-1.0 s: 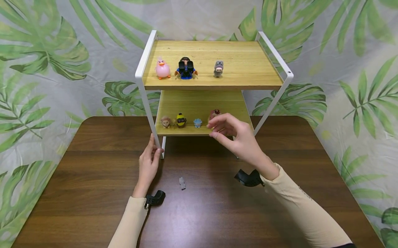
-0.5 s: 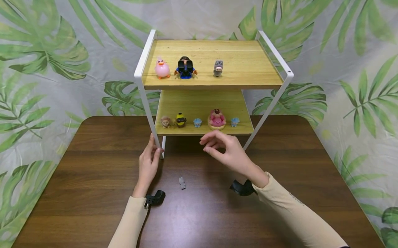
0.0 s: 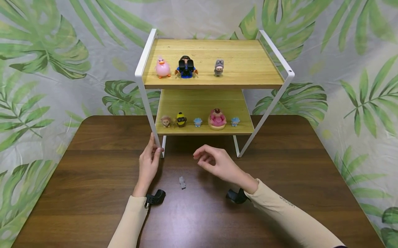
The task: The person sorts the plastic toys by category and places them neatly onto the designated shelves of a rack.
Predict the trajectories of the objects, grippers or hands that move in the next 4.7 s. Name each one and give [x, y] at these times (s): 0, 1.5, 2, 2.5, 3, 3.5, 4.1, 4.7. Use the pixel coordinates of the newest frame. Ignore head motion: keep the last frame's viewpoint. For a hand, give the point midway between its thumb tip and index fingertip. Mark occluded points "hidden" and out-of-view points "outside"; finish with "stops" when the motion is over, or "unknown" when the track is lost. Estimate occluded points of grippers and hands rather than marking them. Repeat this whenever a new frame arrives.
small gray bunny figurine: [182, 183] [182, 181] [182, 181] [185, 180] [188, 174] [193, 169] [200, 160] [208, 148]
right hand: [199, 159] [182, 179] [182, 181] [186, 179] [188, 173] [192, 169] [198, 161] [207, 148]

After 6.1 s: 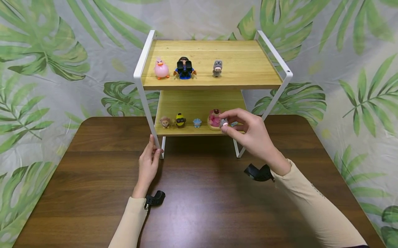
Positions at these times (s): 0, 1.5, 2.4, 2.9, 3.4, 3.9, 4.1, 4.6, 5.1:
small gray bunny figurine: [224, 124] [241, 98] [250, 82] [251, 71] [248, 67] stops
right hand: [224, 124] [240, 97] [250, 80] [251, 69] [249, 64] [248, 64] [249, 64] [261, 64] [276, 87]

